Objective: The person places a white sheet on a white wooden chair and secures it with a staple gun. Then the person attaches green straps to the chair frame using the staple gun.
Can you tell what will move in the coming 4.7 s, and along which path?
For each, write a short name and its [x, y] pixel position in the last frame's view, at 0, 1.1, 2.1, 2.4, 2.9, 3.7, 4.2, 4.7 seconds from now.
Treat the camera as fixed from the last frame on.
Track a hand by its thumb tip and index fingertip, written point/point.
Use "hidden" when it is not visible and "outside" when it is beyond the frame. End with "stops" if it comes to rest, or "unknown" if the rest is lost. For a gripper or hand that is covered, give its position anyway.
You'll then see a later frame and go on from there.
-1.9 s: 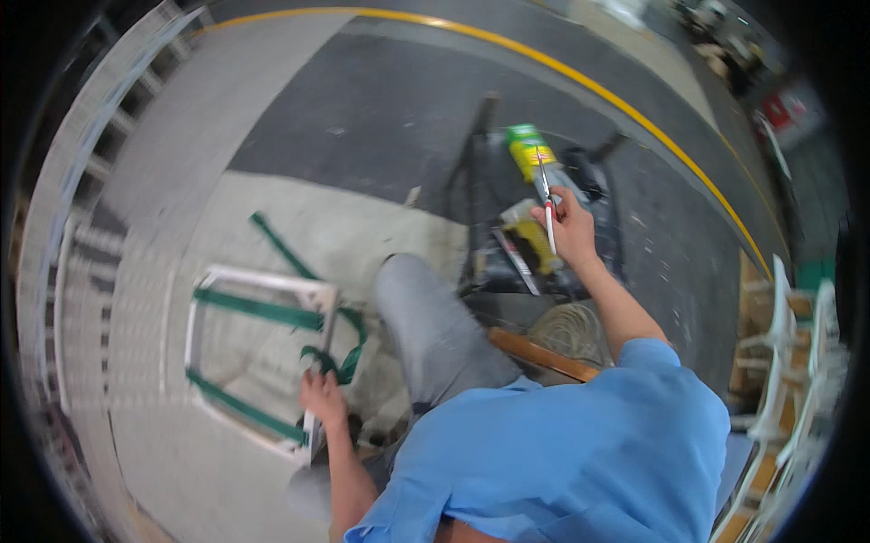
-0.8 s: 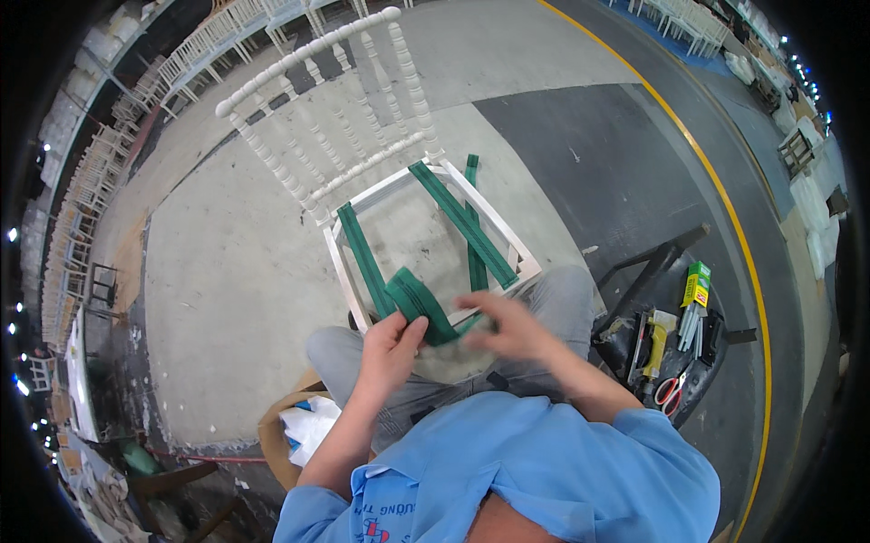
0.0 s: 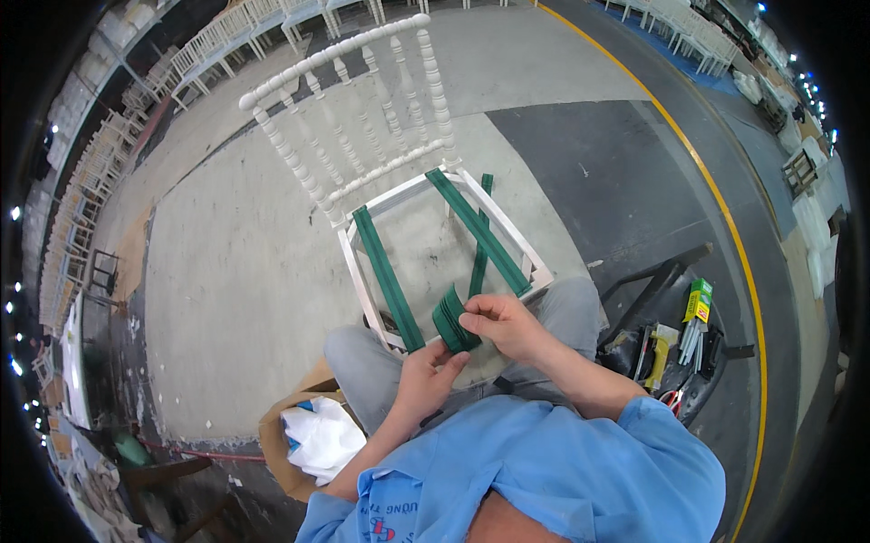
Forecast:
long green webbing strap: [454, 319] [451, 298] [437, 263] stops
yellow pneumatic staple gun: [658, 354] [658, 354] hidden hidden hidden [668, 347] [495, 198] [418, 195]
left hand: [459, 351]/[459, 348] [440, 292]/[432, 285] [405, 220]/[397, 205] [414, 211]/[401, 193] [415, 207]/[403, 190] unknown
right hand: [463, 323]/[460, 326] [456, 279]/[452, 273] [401, 193]/[403, 194] [404, 188]/[406, 186] [656, 311]/[661, 313] [658, 352]/[670, 335] [482, 191]/[486, 193] [402, 189]/[410, 196]

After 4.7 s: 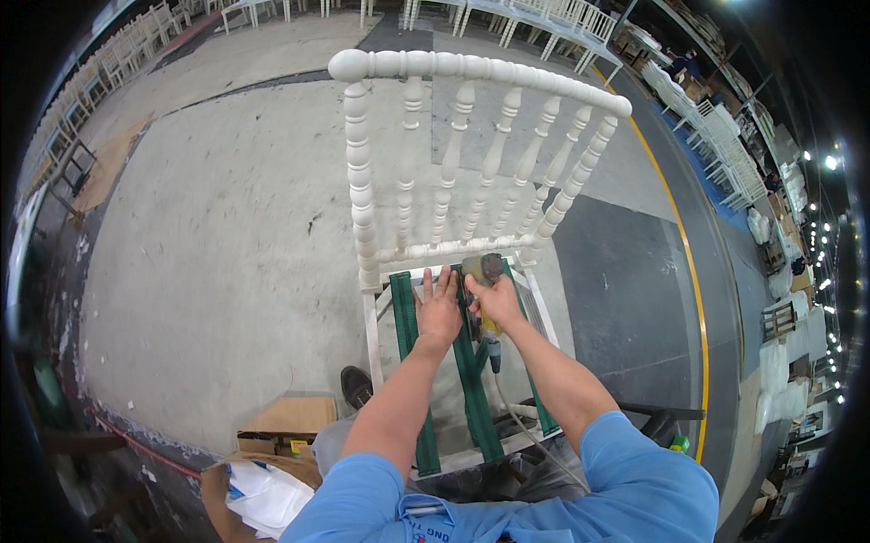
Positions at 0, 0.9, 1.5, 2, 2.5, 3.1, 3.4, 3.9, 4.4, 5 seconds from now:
long green webbing strap: [470, 373] [471, 372] [472, 371] [474, 369] [473, 365] [472, 382] [477, 376] [464, 369] [476, 376] [466, 340]
yellow pneumatic staple gun: [484, 293] [477, 294] [471, 295] [479, 295] [545, 317] [657, 497] [634, 490] stops
left hand: [453, 299]/[453, 270] [454, 314]/[450, 317] [454, 316]/[451, 318] [457, 315]/[453, 318] [474, 322]/[477, 324] [478, 424]/[489, 431] [495, 434]/[500, 435] [482, 415]/[489, 416] [495, 446]/[500, 450] [489, 426]/[463, 413]
right hand: [465, 275]/[468, 284] [459, 274]/[463, 288] [454, 277]/[457, 288] [461, 276]/[464, 287] [537, 291]/[535, 295] [669, 476]/[662, 478] [650, 478]/[642, 484] [645, 472]/[642, 465] [481, 434]/[482, 443] [466, 423]/[470, 413]

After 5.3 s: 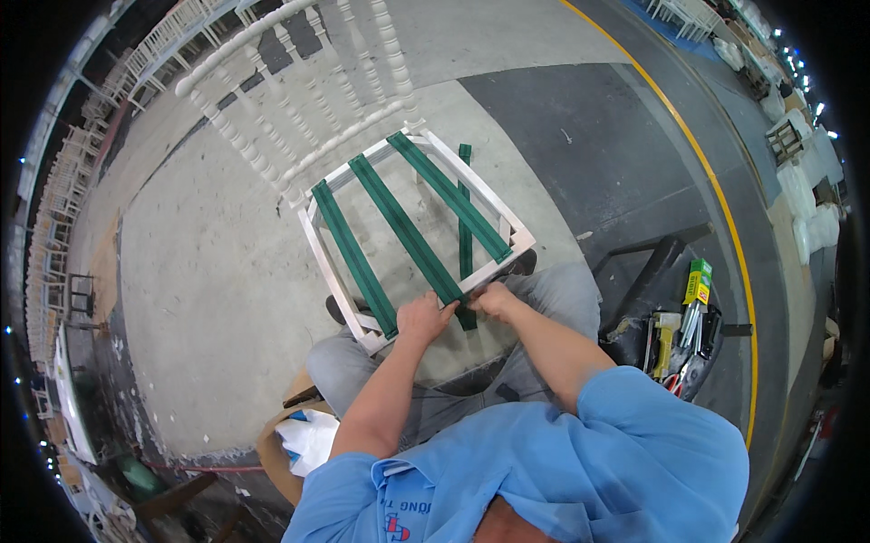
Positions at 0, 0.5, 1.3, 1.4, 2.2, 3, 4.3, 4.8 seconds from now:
long green webbing strap: [411, 236] [410, 231] [405, 230] [404, 229] [402, 233] [398, 222] [395, 238] [392, 234]
yellow pneumatic staple gun: [662, 342] [662, 342] [662, 342] [662, 342] [662, 342] [662, 342] [613, 311] [497, 296]
left hand: [459, 302]/[433, 302] [458, 304]/[434, 304] [461, 313]/[437, 306] [461, 313]/[438, 308] [432, 304]/[428, 305] [444, 312]/[450, 313] [449, 291]/[454, 298] [448, 293]/[458, 297]
right hand: [463, 291]/[470, 305] [461, 283]/[448, 291] [446, 305]/[443, 314] [449, 310]/[449, 318] [438, 292]/[436, 299] [430, 285]/[418, 297] [598, 306]/[599, 295] [464, 295]/[473, 293]

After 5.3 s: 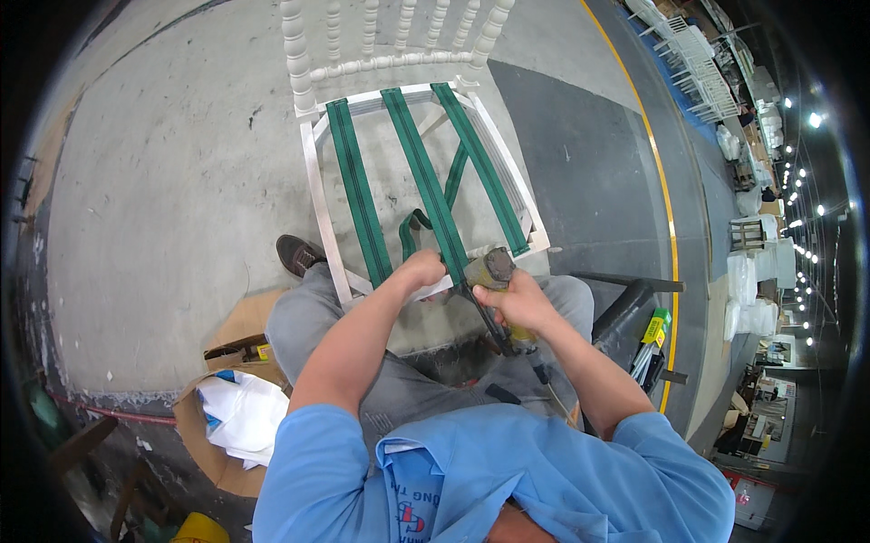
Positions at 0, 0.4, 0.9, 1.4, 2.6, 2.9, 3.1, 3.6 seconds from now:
long green webbing strap: [428, 190] [435, 191] [476, 210] [480, 221] [434, 196] [429, 196] [451, 202] [469, 215]
yellow pneumatic staple gun: [500, 295] [508, 305] [590, 325] [583, 322] [498, 290] [494, 293] [563, 301] [623, 364]
left hand: [447, 270]/[448, 280] [448, 272]/[453, 280] [456, 314]/[445, 299] [466, 304]/[469, 300] [447, 240]/[457, 246] [444, 241]/[456, 246] [449, 253]/[457, 258] [446, 290]/[437, 264]
right hand: [476, 289]/[484, 287] [485, 295]/[491, 292] [583, 307]/[576, 305] [572, 306]/[564, 309] [473, 284]/[481, 283] [473, 286]/[477, 286] [551, 282]/[546, 284] [637, 345]/[623, 350]

